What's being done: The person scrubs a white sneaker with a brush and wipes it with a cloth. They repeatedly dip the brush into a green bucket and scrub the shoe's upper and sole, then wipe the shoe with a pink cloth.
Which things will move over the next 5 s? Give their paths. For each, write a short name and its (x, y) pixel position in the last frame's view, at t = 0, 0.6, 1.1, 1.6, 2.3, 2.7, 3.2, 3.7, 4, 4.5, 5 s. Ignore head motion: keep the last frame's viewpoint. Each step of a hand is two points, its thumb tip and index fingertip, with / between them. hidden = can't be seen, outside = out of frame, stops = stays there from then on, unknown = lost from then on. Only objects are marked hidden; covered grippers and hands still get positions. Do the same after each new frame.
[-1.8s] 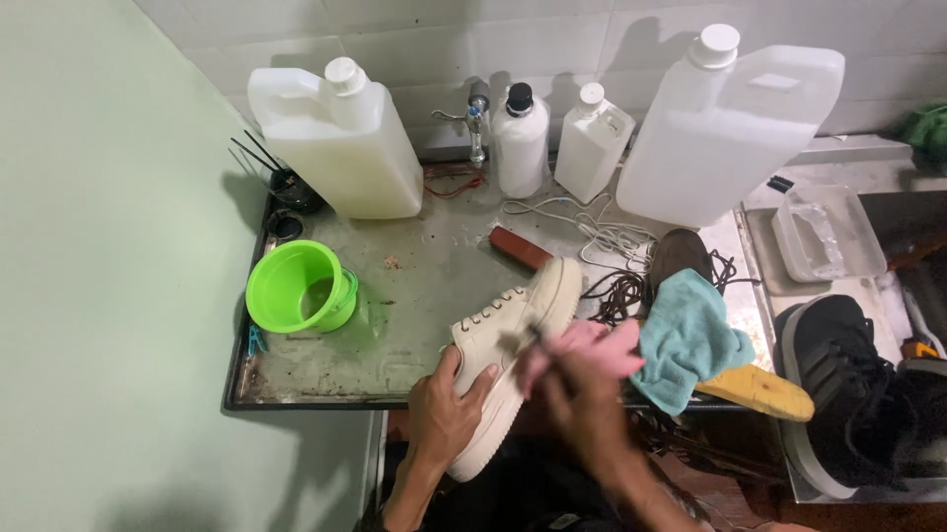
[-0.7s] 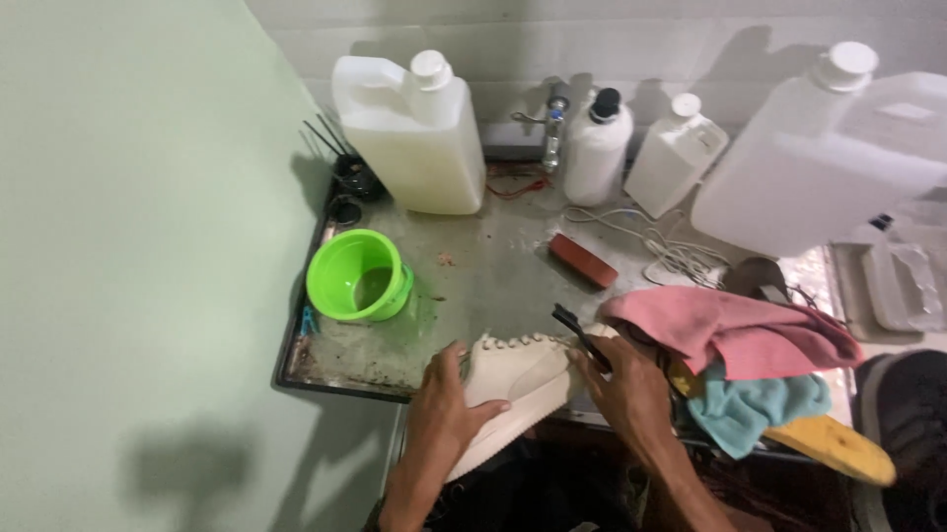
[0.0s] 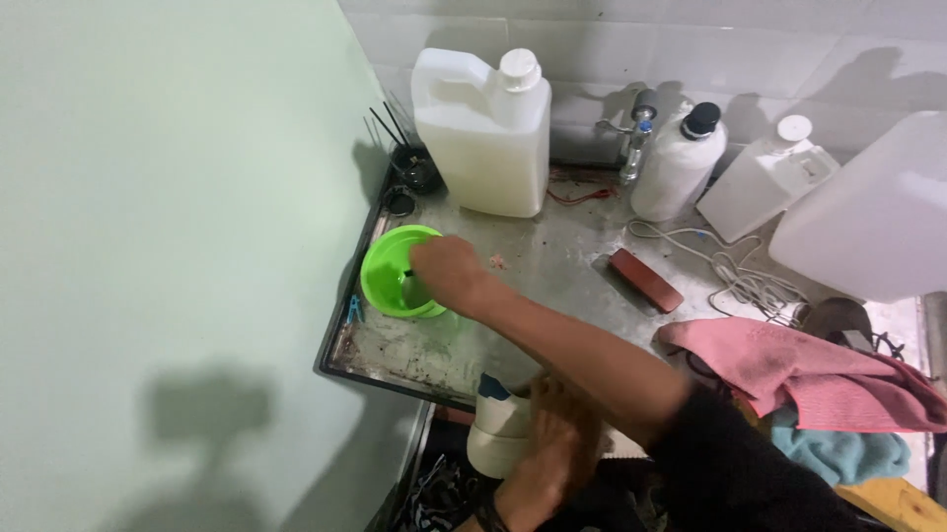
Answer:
white sneaker: (530, 418) (514, 409) (578, 411) (579, 399) stops
small black brush: (410, 275) (540, 308) (707, 351) (677, 437) (686, 433) (659, 441) (667, 441) (684, 434) (691, 428) (693, 425) (703, 420)
left hand: (608, 437)/(597, 380) (610, 442)/(577, 358) (616, 458)/(612, 368) (610, 436)/(599, 368) (607, 430)/(599, 361) (605, 429)/(599, 360) (607, 433)/(596, 363) (605, 430)/(596, 359) (604, 429)/(596, 361) (605, 434)/(599, 367) (607, 437)/(600, 369)
right hand: (437, 271)/(437, 275) (414, 293)/(415, 268) (725, 393)/(709, 397) (699, 476)/(691, 453) (704, 468)/(699, 448) (681, 478)/(673, 464) (700, 469)/(693, 450) (700, 466)/(696, 449) (710, 463)/(708, 443) (720, 455)/(709, 442) (730, 457)/(713, 444)

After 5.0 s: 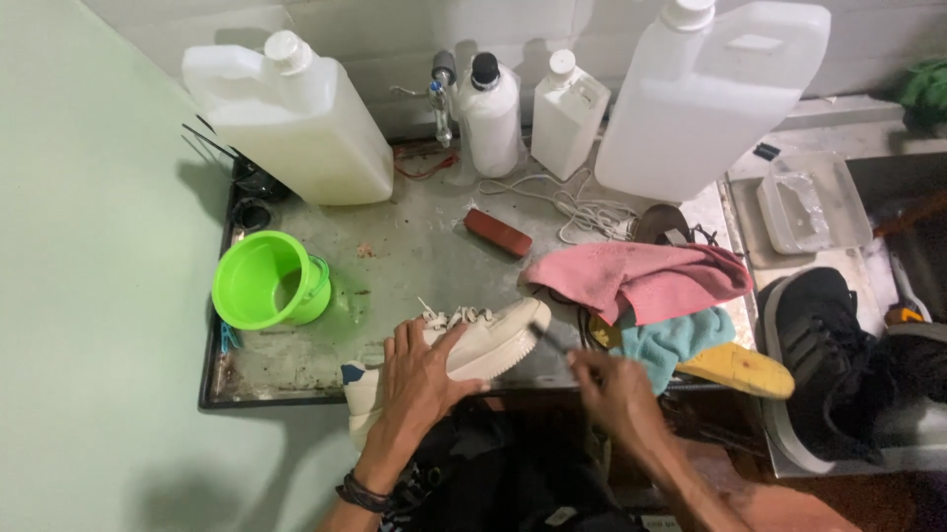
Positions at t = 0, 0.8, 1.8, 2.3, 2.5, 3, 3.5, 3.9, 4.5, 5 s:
small black brush: (553, 341) (525, 372) (523, 359) (519, 366) (523, 356) (537, 347) (538, 350) (544, 344) (523, 364) (541, 351)
right hand: (579, 366)/(566, 360) (545, 397)/(541, 384) (542, 385)/(541, 374) (538, 390)/(536, 379) (540, 383)/(540, 364) (557, 369)/(548, 361) (557, 373)/(557, 360) (560, 366)/(560, 358) (543, 388)/(540, 380) (559, 374)/(557, 368)

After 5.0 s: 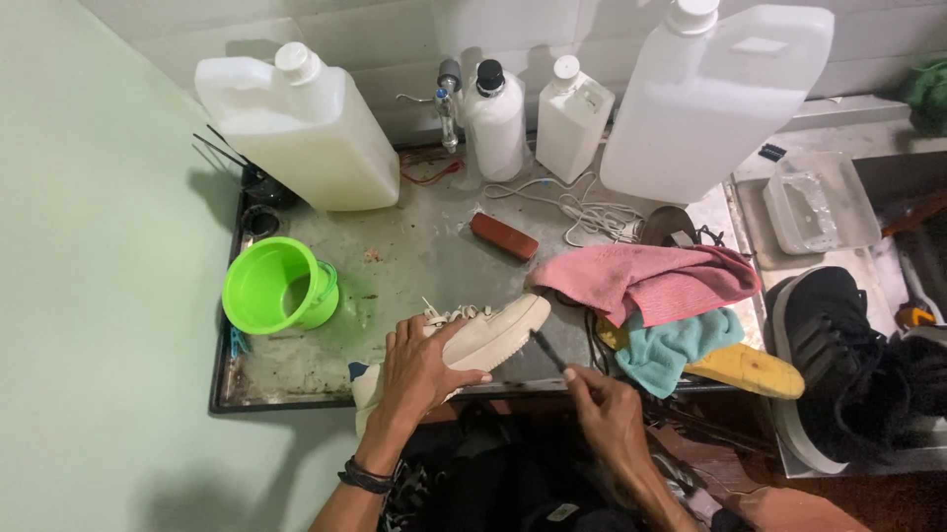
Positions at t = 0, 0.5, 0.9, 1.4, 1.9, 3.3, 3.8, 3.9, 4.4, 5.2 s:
small black brush: (550, 352) (548, 353) (549, 353) (548, 353) (525, 374) (536, 365) (559, 340) (558, 337) (565, 322) (567, 321)
right hand: (569, 375)/(566, 369) (566, 378)/(564, 370) (568, 376)/(565, 370) (565, 378)/(558, 374) (544, 396)/(537, 389) (556, 377)/(574, 406) (585, 351)/(585, 375) (583, 351)/(580, 375) (589, 337)/(599, 364) (588, 328)/(612, 353)

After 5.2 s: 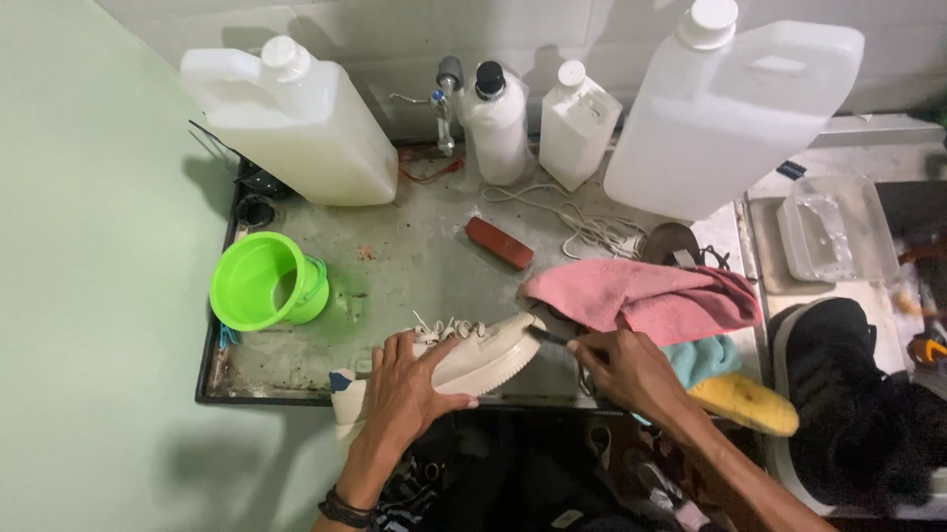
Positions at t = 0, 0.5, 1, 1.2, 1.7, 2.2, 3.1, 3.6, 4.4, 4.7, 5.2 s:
small black brush: (552, 338) (543, 351) (528, 357) (532, 353) (519, 364) (512, 374) (495, 379) (537, 350) (542, 353) (527, 368) (512, 364)
left hand: (470, 403)/(456, 335) (466, 393)/(450, 327) (465, 389)/(448, 326) (464, 387)/(448, 326) (467, 384)/(449, 320) (470, 385)/(448, 320) (482, 389)/(457, 327) (483, 390)/(457, 329) (483, 391)/(459, 331) (478, 388)/(459, 332) (475, 382)/(456, 326)
right hand: (573, 347)/(595, 375) (561, 370)/(555, 377) (549, 380)/(545, 372) (555, 374)/(551, 368) (540, 391)/(539, 378) (525, 399)/(527, 392) (511, 393)/(534, 435) (559, 368)/(559, 384) (569, 375)/(566, 385) (545, 392)/(547, 381) (526, 392)/(530, 377)

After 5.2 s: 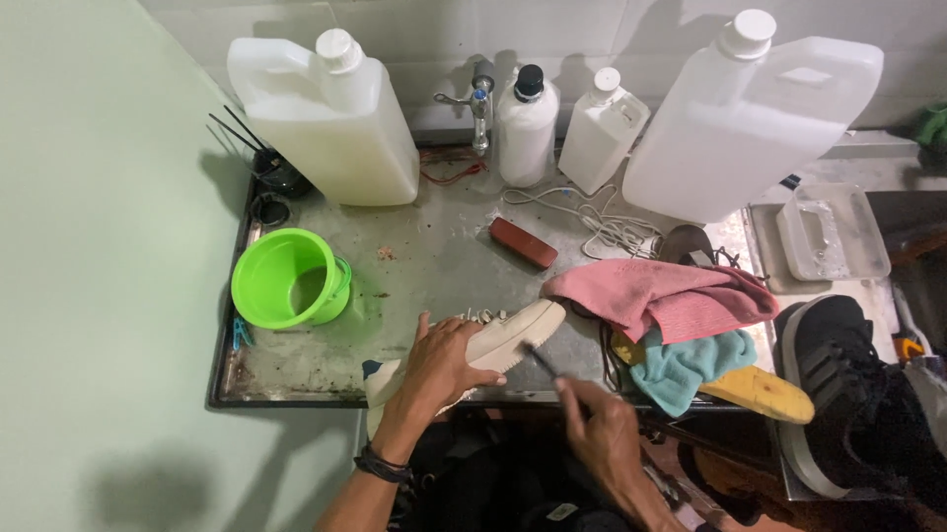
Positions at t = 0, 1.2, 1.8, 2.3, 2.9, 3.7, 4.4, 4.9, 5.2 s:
small black brush: (543, 364) (544, 364) (570, 356) (575, 356) (557, 368) (544, 372) (568, 359) (566, 370) (594, 322)
left hand: (503, 383)/(481, 328) (501, 379)/(477, 324) (500, 386)/(480, 331) (502, 385)/(485, 332) (504, 387)/(483, 333) (504, 386)/(483, 330) (506, 395)/(487, 338) (511, 404)/(494, 348) (509, 402)/(495, 344)
right hand: (559, 390)/(560, 377) (563, 382)/(555, 385) (586, 376)/(580, 383) (591, 375)/(592, 398) (576, 387)/(573, 392) (565, 395)/(564, 407) (584, 373)/(602, 411) (593, 394)/(583, 400) (626, 353)/(620, 375)

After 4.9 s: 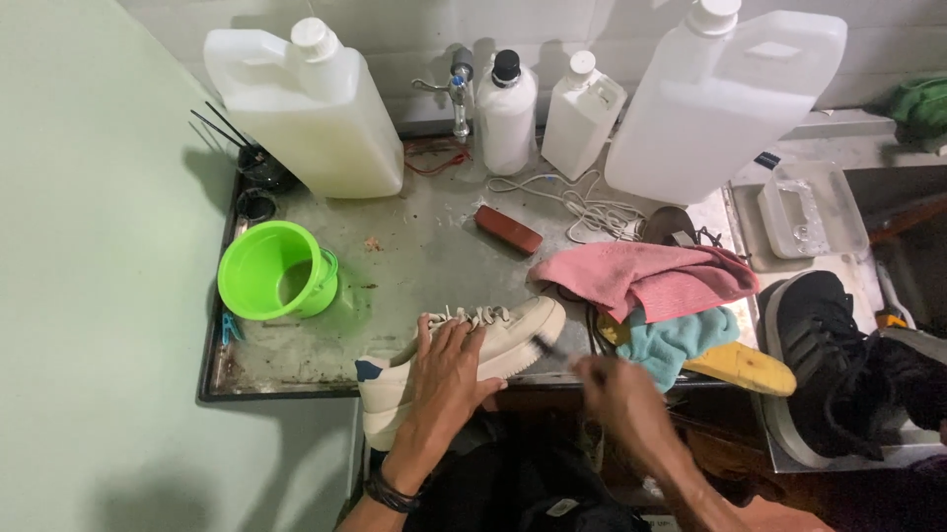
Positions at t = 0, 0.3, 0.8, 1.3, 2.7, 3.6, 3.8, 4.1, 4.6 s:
white sneaker: (459, 361) (458, 361) (464, 360) (455, 364) (457, 352) (473, 368) (481, 369) (456, 364) (479, 358)
small black brush: (553, 350) (580, 302) (662, 267) hidden hidden (763, 315) (559, 252) (316, 261) hidden
pink cloth: (648, 278) (648, 278) (642, 282) (538, 357) (542, 358) (690, 334) (709, 330) stops
left hand: (501, 386)/(482, 331) (499, 384)/(483, 327) (476, 402)/(474, 325) (471, 397)/(475, 331) (472, 351)/(462, 331) (545, 378)/(525, 311) (553, 383)/(534, 314) (521, 389)/(506, 338) (484, 416)/(478, 382)
right hand: (580, 372)/(571, 379) (612, 331)/(608, 354) (655, 275)/(654, 286) (540, 339)/(532, 337) (580, 309)/(593, 333) (748, 326)/(756, 298) (582, 293)/(579, 253) (359, 264)/(351, 266) (299, 257)/(306, 267)

